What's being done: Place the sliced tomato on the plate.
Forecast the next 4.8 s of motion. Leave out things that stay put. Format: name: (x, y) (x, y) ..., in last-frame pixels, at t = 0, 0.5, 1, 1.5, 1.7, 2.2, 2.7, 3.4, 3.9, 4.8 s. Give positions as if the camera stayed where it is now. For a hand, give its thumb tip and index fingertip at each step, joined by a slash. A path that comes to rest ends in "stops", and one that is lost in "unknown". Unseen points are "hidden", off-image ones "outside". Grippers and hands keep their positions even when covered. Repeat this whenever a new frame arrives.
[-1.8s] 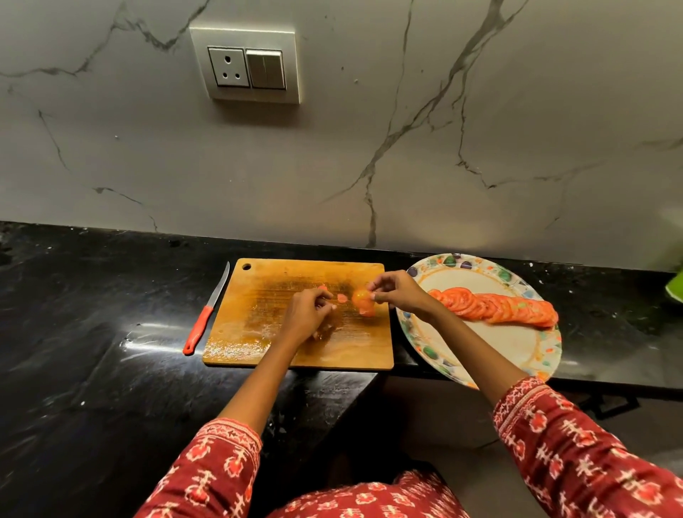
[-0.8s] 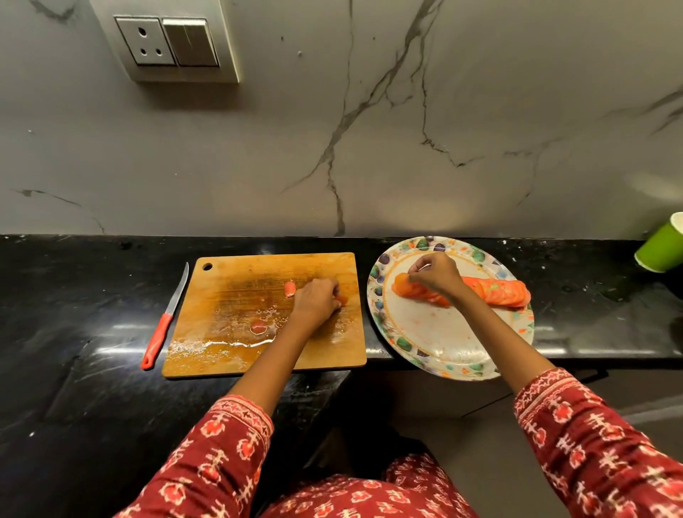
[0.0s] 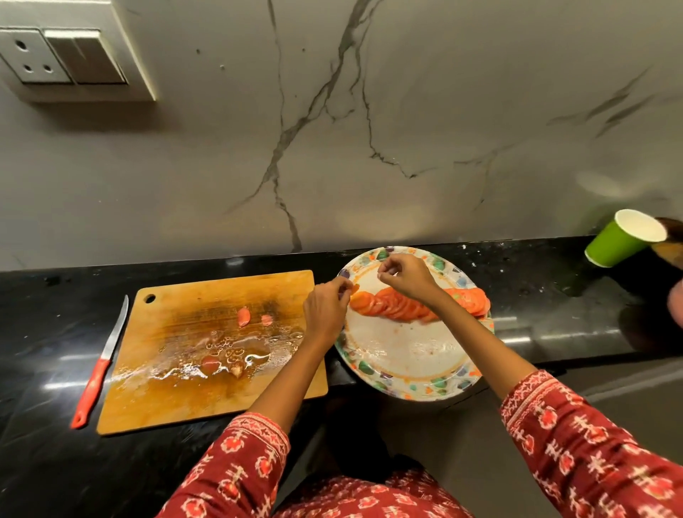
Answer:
thin tomato slice: (353, 288) (352, 303) (353, 303) (355, 304) (351, 301) (354, 304) (357, 304) (367, 300) (367, 300) hidden
oval tomato piece: (243, 316) (243, 316) (243, 316) (243, 316) (243, 316) (243, 316) (243, 316) (243, 316) (244, 317) (305, 310)
left hand: (353, 289)/(352, 282) (355, 313)/(351, 285) (363, 313)/(358, 284) (355, 302)/(354, 281) (349, 293)/(349, 283) (357, 316)/(354, 281) (359, 307)/(356, 274) (215, 330)/(217, 312) (214, 361)/(217, 351) (213, 354)/(209, 353)
right hand: (381, 275)/(381, 274) (380, 276)/(377, 271) (377, 293)/(364, 278) (378, 282)/(368, 269) (376, 282)/(366, 269) (378, 294)/(368, 277) (366, 309)/(359, 278) (305, 307)/(302, 294) (240, 313)/(235, 296) (301, 314)/(306, 306)

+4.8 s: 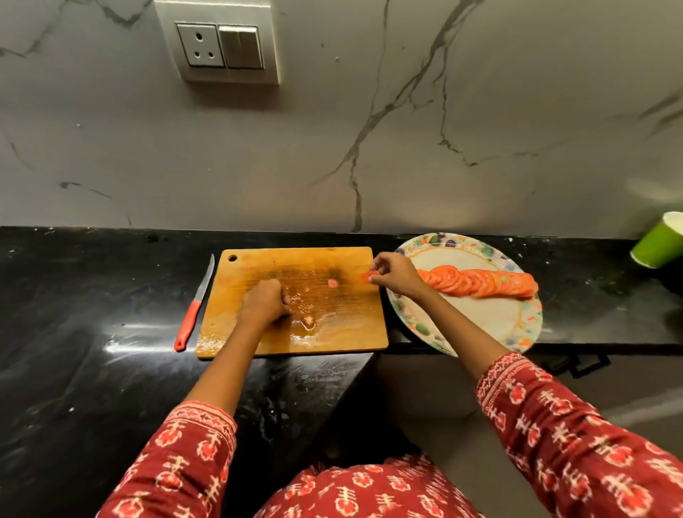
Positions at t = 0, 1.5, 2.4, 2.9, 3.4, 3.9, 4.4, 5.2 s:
oval tomato piece: (371, 276) (415, 280) hidden hidden hidden hidden hidden hidden
tiny tomato piece: (332, 283) (332, 283) (332, 280) (332, 278) (362, 283) (400, 272) stops
left hand: (290, 305)/(288, 302) (411, 285)/(407, 269) (372, 264)/(368, 252) (276, 294)/(279, 281) (295, 291)/(297, 277) (352, 279)/(354, 266) (396, 278)/(402, 259) (407, 283)/(401, 261)
right hand: (368, 278)/(372, 272) (423, 260)/(425, 258) (413, 263)/(407, 256) (336, 280)/(325, 275) (361, 280)/(361, 280) (401, 270)/(402, 269) (407, 276)/(402, 258) (415, 281)/(411, 253)

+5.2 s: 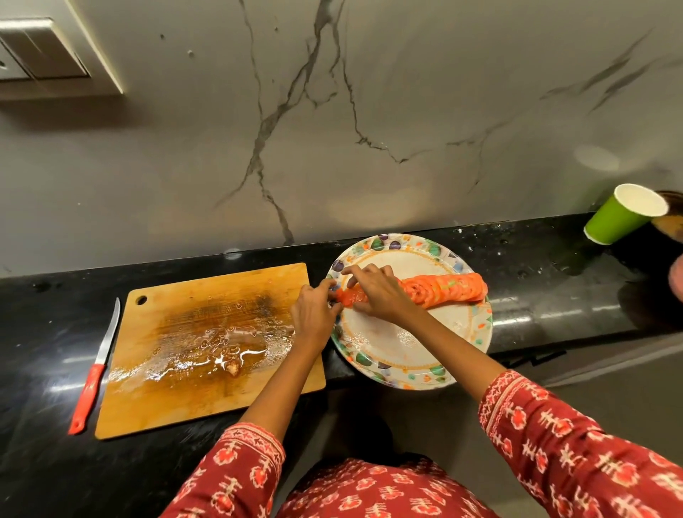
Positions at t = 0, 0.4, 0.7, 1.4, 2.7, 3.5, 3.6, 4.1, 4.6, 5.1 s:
row of overlapping tomato slices: (416, 290) (416, 290) (416, 290) (419, 289) (423, 291) (424, 287) (423, 287) (429, 286) (398, 290) (402, 290)
left hand: (341, 303)/(333, 278) (343, 299)/(333, 278) (349, 300)/(337, 276) (350, 302)/(339, 278) (371, 303)/(361, 260) (374, 299)/(367, 259) (372, 299)/(366, 260) (378, 299)/(370, 258) (386, 303)/(374, 263) (389, 301)/(379, 261)
right hand: (350, 300)/(343, 268) (354, 301)/(349, 269) (355, 301)/(352, 267) (361, 300)/(363, 260) (370, 303)/(374, 258) (373, 297)/(378, 249) (374, 297)/(378, 249) (378, 297)/(385, 247) (385, 299)/(394, 252) (395, 298)/(404, 252)

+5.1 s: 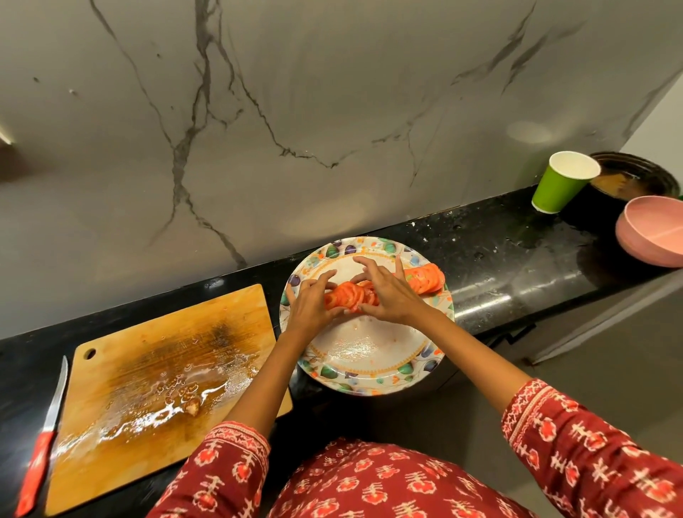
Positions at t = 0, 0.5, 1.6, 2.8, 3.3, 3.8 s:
left hand: (349, 308)/(334, 270) (355, 314)/(339, 274) (356, 312)/(346, 268) (351, 309)/(339, 268) (353, 307)/(340, 265) (363, 312)/(350, 264)
right hand: (353, 304)/(354, 257) (354, 309)/(357, 260) (360, 306)/(362, 255) (353, 308)/(358, 250) (359, 304)/(363, 248) (374, 291)/(376, 247)

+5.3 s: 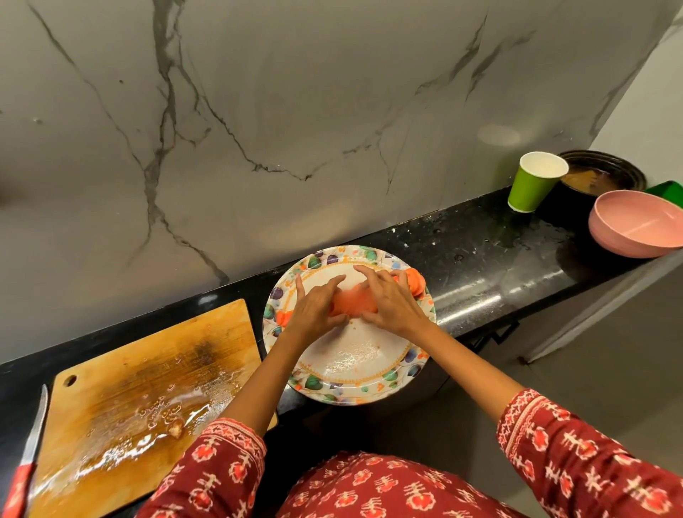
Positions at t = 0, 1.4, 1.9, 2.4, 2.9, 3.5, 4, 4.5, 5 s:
row of overlapping tomato slices: (351, 301) (349, 302) (353, 302) (351, 300) (354, 298) (355, 300) (357, 298) (363, 296) (364, 292)
left hand: (351, 313)/(344, 274) (354, 317)/(344, 274) (364, 312)/(353, 270) (369, 309)/(353, 265) (370, 308)/(358, 266) (373, 308)/(357, 268) (381, 308)/(365, 267) (387, 309)/(372, 262) (388, 298)/(371, 263)
right hand: (358, 312)/(354, 265) (368, 309)/(365, 257) (375, 307)/(370, 257) (372, 302)/(370, 255) (372, 303)/(371, 256) (373, 307)/(369, 261) (384, 302)/(387, 253) stops

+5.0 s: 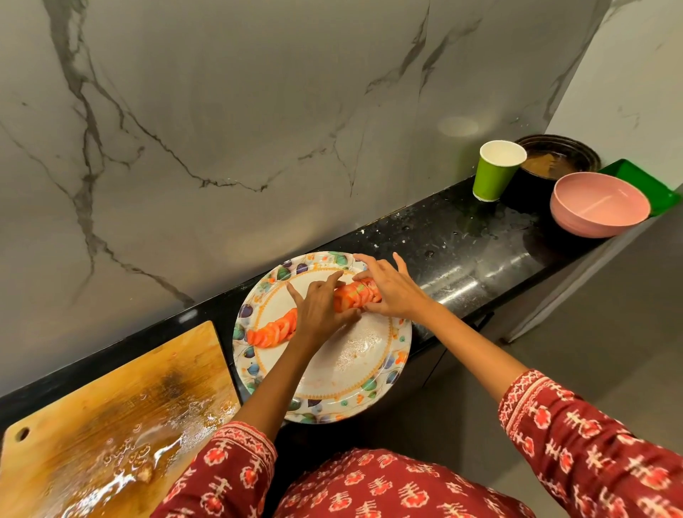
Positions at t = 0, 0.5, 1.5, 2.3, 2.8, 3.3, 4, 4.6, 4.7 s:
row of overlapping tomato slices: (336, 301) (333, 302) (322, 310) (322, 312) (320, 312) (319, 311) (330, 307) (319, 313) (319, 313)
left hand: (362, 305)/(342, 269) (357, 302)/(339, 271) (367, 307)/(352, 265) (376, 297)/(361, 262) (383, 292)/(367, 258) (385, 294)/(369, 256) (327, 284)/(316, 271) (245, 346)/(238, 322) (254, 349)/(242, 324)
right hand: (361, 304)/(354, 253) (360, 303)/(353, 254) (372, 301)/(366, 249) (375, 299)/(373, 248) (383, 294)/(379, 245) (386, 297)/(385, 242) (385, 273)/(396, 235) (382, 271)/(388, 246) (380, 272)/(389, 250)

